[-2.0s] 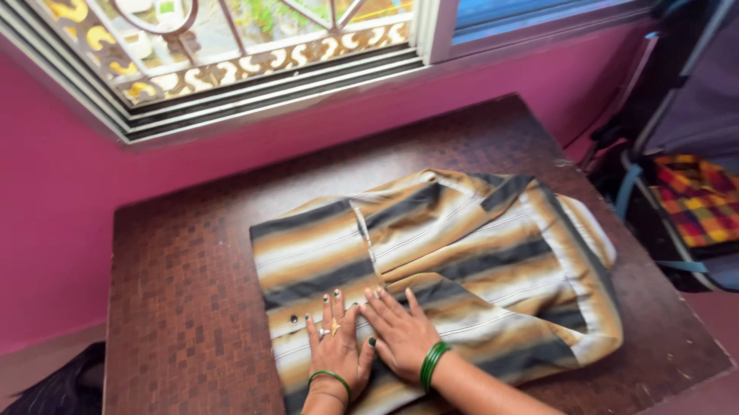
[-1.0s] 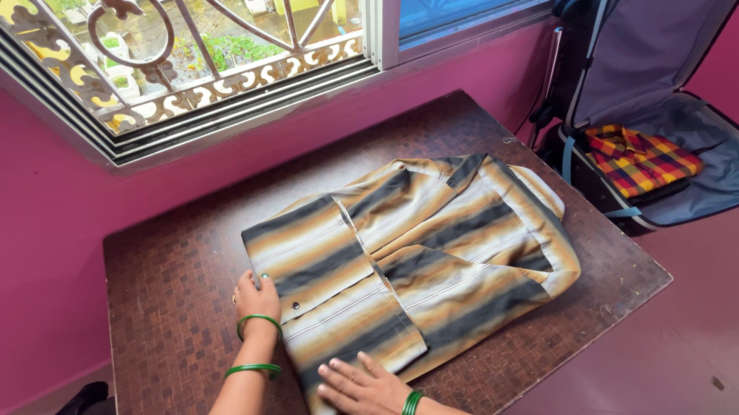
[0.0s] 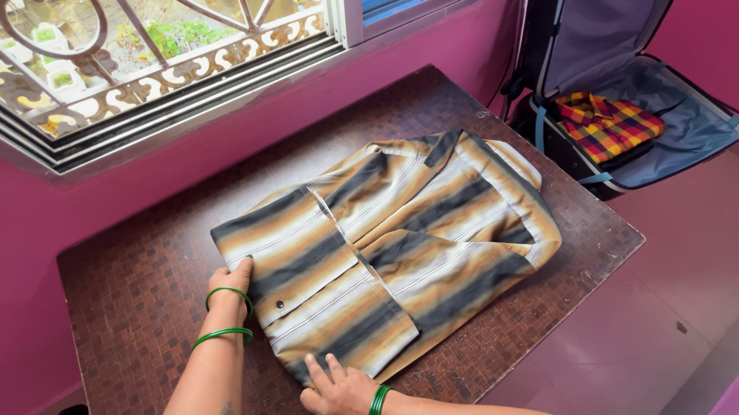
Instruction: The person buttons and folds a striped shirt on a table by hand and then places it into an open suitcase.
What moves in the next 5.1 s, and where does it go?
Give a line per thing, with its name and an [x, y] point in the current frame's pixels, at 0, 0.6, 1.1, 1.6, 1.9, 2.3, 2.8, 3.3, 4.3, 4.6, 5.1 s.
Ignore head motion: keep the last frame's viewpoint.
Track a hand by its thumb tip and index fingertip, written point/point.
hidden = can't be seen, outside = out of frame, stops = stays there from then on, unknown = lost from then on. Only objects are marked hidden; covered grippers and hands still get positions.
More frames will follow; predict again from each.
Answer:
striped collared shirt: [387, 248] [381, 255] [410, 243] [461, 219] [461, 215] [447, 211] [439, 210] [450, 215] [446, 213] [448, 218] [451, 219]
left hand: [250, 260]/[241, 270] [236, 239]/[233, 236] [270, 187]/[268, 181] [345, 145]/[341, 145] [389, 144]/[385, 146] [410, 159]/[391, 154] [431, 193]/[411, 177] [447, 256]/[421, 226] [451, 260]/[423, 234] stops
right hand: [315, 395]/[318, 388] [316, 397]/[317, 390] [359, 379]/[372, 361] [457, 312]/[463, 298] [505, 275]/[508, 269] [523, 259]/[519, 254] [511, 252]/[510, 252] [443, 241]/[430, 219] [444, 248]/[427, 223] [454, 253]/[436, 228] [481, 269]/[457, 241]

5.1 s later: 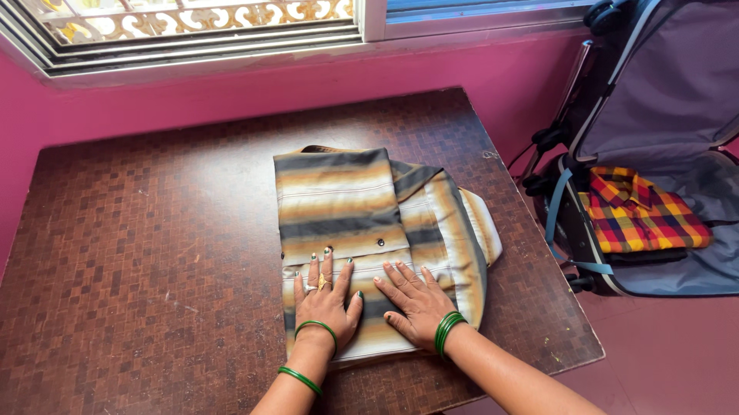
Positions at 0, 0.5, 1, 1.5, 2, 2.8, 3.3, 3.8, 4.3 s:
striped collared shirt: [379, 251] [373, 255] [362, 254] [367, 242] [366, 243] [309, 247] [375, 237] [410, 232] [404, 230]
left hand: [358, 296]/[347, 261] [350, 294]/[344, 263] [281, 231]/[266, 214] [270, 208]/[250, 199] [279, 201]/[272, 208] [237, 148]/[236, 147] [337, 108]/[321, 97] [401, 142]/[379, 132] [407, 248]/[378, 214]
right hand: [385, 316]/[375, 277] [388, 315]/[383, 277] [297, 357]/[292, 305] [279, 378]/[300, 347] [320, 360]/[319, 309] [277, 348]/[262, 303] [431, 301]/[407, 252] [497, 269]/[483, 237] [426, 244]/[414, 215]

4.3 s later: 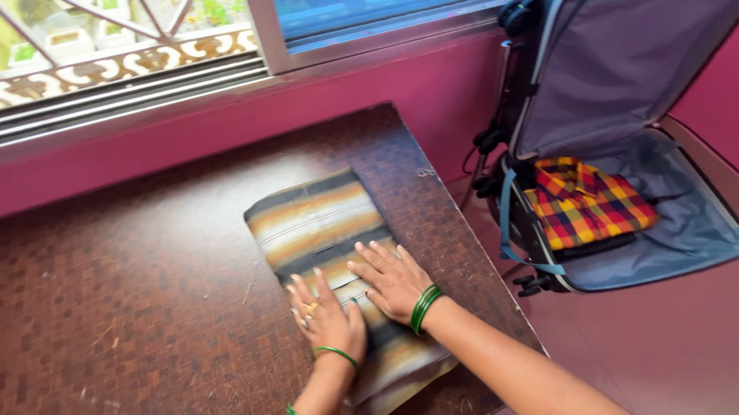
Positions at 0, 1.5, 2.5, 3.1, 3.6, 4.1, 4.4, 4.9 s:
striped collared shirt: [344, 282] [346, 310] [354, 326] [354, 325] [351, 322] [354, 331] [361, 334] [334, 293]
left hand: [350, 301]/[314, 270] [291, 323]/[263, 296] [247, 309]/[241, 313] [225, 327]/[228, 321] [329, 320]/[307, 286] [298, 339]/[272, 295] [280, 354]/[261, 312] [229, 291]/[231, 274]
right hand: [370, 293]/[353, 264] [344, 297]/[336, 259] [344, 279]/[331, 260] [336, 265]/[328, 251] [331, 283]/[319, 249] [377, 285]/[353, 238] [401, 283]/[384, 253] [389, 234]/[376, 223]

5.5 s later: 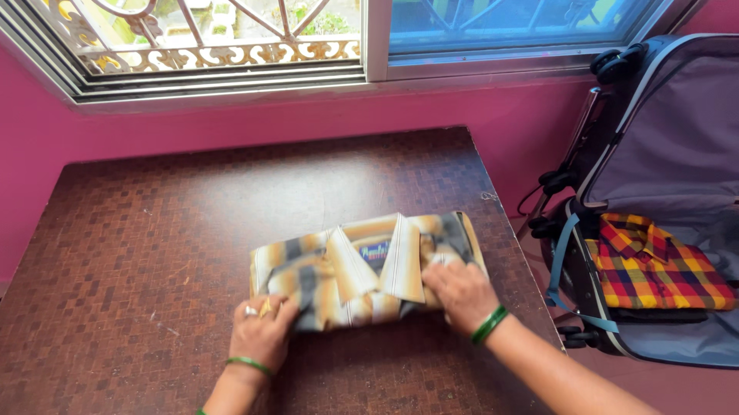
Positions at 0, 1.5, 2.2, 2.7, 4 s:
striped collared shirt: [367, 271] [363, 295] [345, 270] [355, 272] [346, 262]
left hand: [278, 311]/[291, 302] [310, 304]/[297, 277] [292, 268]/[288, 258] [293, 276]/[293, 261] [295, 245]/[286, 215]
right hand: [446, 283]/[426, 275] [441, 301]/[452, 267] [416, 242]/[405, 219] [402, 240]/[396, 227] [362, 231]/[367, 206]

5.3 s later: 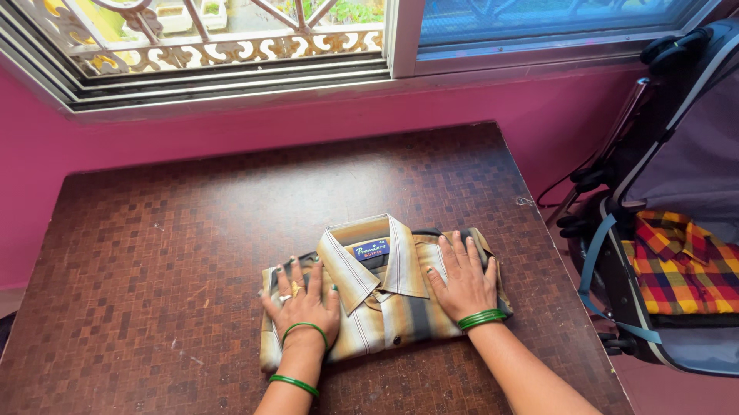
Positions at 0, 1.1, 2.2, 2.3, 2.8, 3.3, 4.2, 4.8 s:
striped collared shirt: [381, 294] [372, 306] [376, 359] [382, 370] [475, 376] [585, 398] outside outside
left hand: [335, 290]/[317, 258] [309, 317]/[254, 290] [292, 370]/[281, 342] [296, 375]/[289, 349] [371, 387]/[358, 354] [488, 393]/[468, 359] [673, 376]/[650, 346] [709, 341]/[686, 314]
right hand: [430, 270]/[444, 237] [439, 296]/[484, 252] [476, 357]/[483, 321] [487, 354]/[485, 316] [615, 357]/[602, 305] [738, 394]/[722, 344] outside outside

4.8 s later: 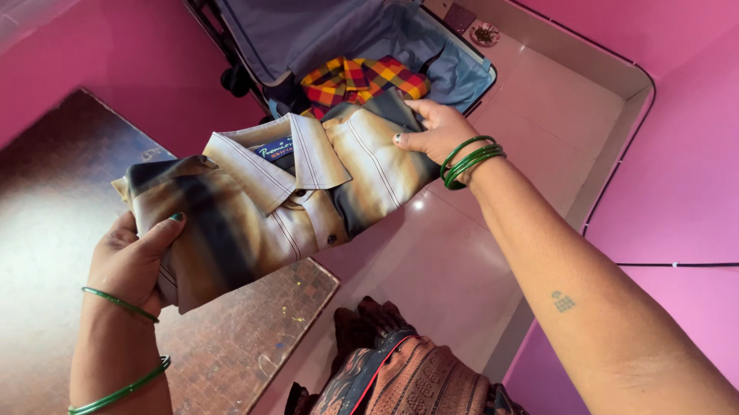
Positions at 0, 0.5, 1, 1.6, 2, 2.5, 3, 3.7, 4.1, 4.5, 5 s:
striped collared shirt: [283, 194] [280, 168] [324, 132] [390, 71] [388, 39] [379, 7] [371, 26] [375, 30] [379, 39] [376, 49] [361, 41]
left hand: [175, 219]/[169, 203] [171, 181]/[169, 167] [228, 150]/[221, 142] [306, 89]/[294, 87] [310, 44]/[296, 43] [300, 12]/[287, 11] [302, 31]/[290, 34] [316, 46]/[300, 48] [328, 58]/[307, 58] [328, 73]/[311, 77] [317, 71]/[293, 61]
right hand: [397, 142]/[396, 109] [394, 124]/[395, 93] [426, 81]/[423, 50] [481, 11]/outside outside outside outside outside outside [426, 4]/outside [417, 9]/outside

